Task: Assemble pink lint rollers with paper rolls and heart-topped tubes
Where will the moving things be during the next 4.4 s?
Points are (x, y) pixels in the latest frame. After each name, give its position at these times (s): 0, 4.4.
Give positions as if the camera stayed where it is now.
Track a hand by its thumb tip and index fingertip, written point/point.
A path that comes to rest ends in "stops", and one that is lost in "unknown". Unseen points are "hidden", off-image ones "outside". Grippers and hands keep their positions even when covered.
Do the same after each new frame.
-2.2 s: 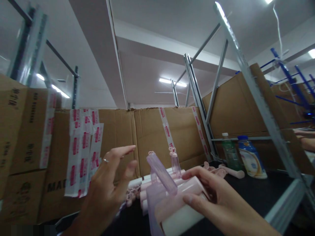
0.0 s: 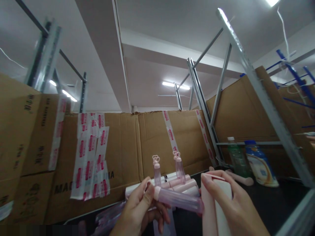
pink lint roller body with white paper roll: (216, 210) (126, 223)
translucent purple handle tube: (180, 201) (182, 221)
pink heart-topped cap: (156, 192) (193, 216)
left hand: (159, 186)/(160, 191) (192, 230)/(190, 212)
right hand: (204, 175)/(204, 181) (188, 197)/(193, 231)

